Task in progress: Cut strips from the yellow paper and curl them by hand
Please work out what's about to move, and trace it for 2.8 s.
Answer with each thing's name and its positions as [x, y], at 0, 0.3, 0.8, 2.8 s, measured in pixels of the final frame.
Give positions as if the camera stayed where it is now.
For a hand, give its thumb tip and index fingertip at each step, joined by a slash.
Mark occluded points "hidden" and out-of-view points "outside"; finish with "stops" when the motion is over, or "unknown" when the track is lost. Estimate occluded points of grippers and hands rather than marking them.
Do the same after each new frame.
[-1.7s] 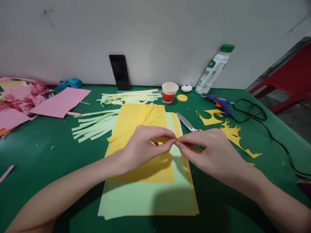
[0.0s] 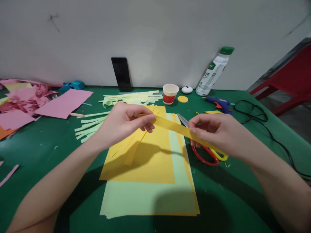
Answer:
scissors with red and yellow handles: [199, 142] [199, 142] [199, 142] [210, 132]
folded yellow paper strip: [176, 128] [169, 118] [143, 101] [153, 137]
left hand: [156, 118]/[157, 124] [140, 104]/[139, 108] [129, 95]/[128, 98] [176, 147]/[175, 144]
right hand: [187, 131]/[191, 136] [197, 125]/[201, 132] [208, 112]/[205, 114] [200, 130]/[194, 129]

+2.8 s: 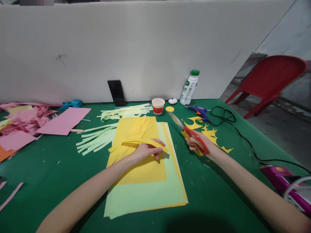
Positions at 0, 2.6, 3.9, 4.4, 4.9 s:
scissors with red and yellow handles: [190, 135] [181, 163] hidden hidden [180, 166]
folded yellow paper strip: [146, 142] [146, 127] [150, 131] [148, 128] [143, 125]
left hand: [164, 149]/[164, 147] [158, 139]/[159, 136] [160, 144]/[162, 141] [165, 151]/[164, 143] [160, 142]/[160, 142]
right hand: [182, 134]/[179, 133] [172, 172]/[162, 174] unknown

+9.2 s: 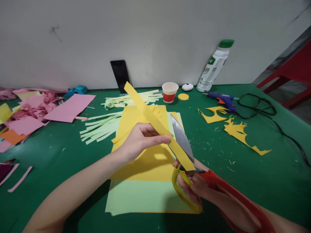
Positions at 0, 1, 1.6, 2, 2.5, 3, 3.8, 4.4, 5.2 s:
scissors with red and yellow handles: hidden [198, 172] [203, 147] [196, 134] [200, 137] stops
folded yellow paper strip: [159, 127] [161, 127] [132, 105] [138, 119] [150, 139] [169, 158] [170, 149] [179, 152] [174, 154]
left hand: [170, 139]/[171, 136] [168, 136]/[170, 133] [143, 106]/[142, 103] [158, 119]/[156, 118] [175, 148]/[175, 130] [184, 153]/[180, 142] [175, 140]/[174, 144] [173, 142]/[165, 156] [173, 144]/[162, 157]

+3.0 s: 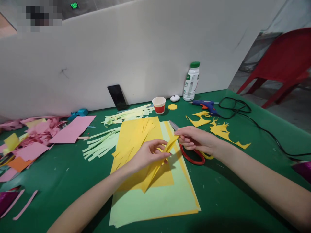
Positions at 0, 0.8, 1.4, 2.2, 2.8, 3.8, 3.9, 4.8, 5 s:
folded yellow paper strip: [160, 161] [162, 154] [170, 155] [167, 157] [168, 160] [167, 156] stops
left hand: [171, 154]/[169, 146] [166, 145]/[166, 149] [164, 147]/[159, 160] [165, 149]/[157, 162] [164, 149]/[157, 161] [164, 147]/[160, 161] [163, 147]/[160, 161] [166, 154]/[159, 167] [165, 151]/[159, 166]
right hand: [172, 134]/[186, 137] [162, 143]/[167, 144] [164, 140]/[172, 144] [164, 145]/[173, 153] [166, 144]/[175, 151] [166, 143]/[171, 151] [165, 144]/[170, 151] [164, 146]/[174, 153] [164, 145]/[173, 153]

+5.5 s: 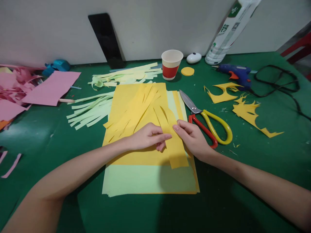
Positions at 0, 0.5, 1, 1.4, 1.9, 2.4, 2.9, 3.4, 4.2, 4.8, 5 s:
folded yellow paper strip: [173, 135] [171, 128] [172, 125] [171, 123] [175, 116] [172, 114] [175, 113] [180, 108] [171, 113] [162, 119] [161, 144]
narrow yellow paper strip: hidden hidden hidden hidden hidden hidden hidden [153, 109] [143, 102] hidden hidden
left hand: [174, 137]/[162, 153] [173, 135]/[165, 147] [172, 131]/[163, 146] [172, 131]/[164, 145] [171, 127]/[164, 142] [170, 128]/[163, 144] [170, 128]/[164, 143] [155, 130]/[139, 144] [144, 112]/[137, 118] [164, 118]/[170, 122] [158, 123]/[172, 129]
right hand: [171, 125]/[184, 136] [173, 124]/[183, 135] [173, 124]/[182, 135] [173, 124]/[182, 135] [174, 122]/[179, 134] [171, 125]/[179, 135] [175, 122]/[179, 134] [178, 120]/[181, 132] [168, 125]/[175, 134] [182, 112]/[178, 121] [177, 114]/[174, 123]

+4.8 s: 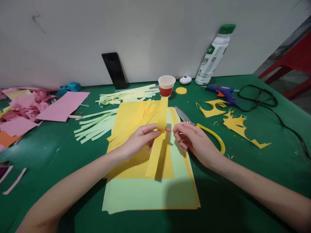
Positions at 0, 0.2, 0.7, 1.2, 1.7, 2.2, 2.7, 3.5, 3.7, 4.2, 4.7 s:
folded yellow paper strip: [160, 133] [159, 155] [165, 149] [166, 152] [176, 143] [181, 156] [180, 152] stops
left hand: [161, 132]/[167, 135] [157, 136]/[169, 141] [168, 139]/[172, 121] [172, 146]/[169, 147] [168, 141]/[167, 145] [172, 153]/[171, 156] [172, 149]/[171, 154] stops
right hand: [176, 127]/[174, 134] [172, 128]/[170, 136] [160, 151]/[167, 153] [168, 144]/[170, 140] [185, 144]/[193, 145] [180, 165]/[183, 161] [182, 157]/[186, 161] [184, 154]/[187, 163] stops

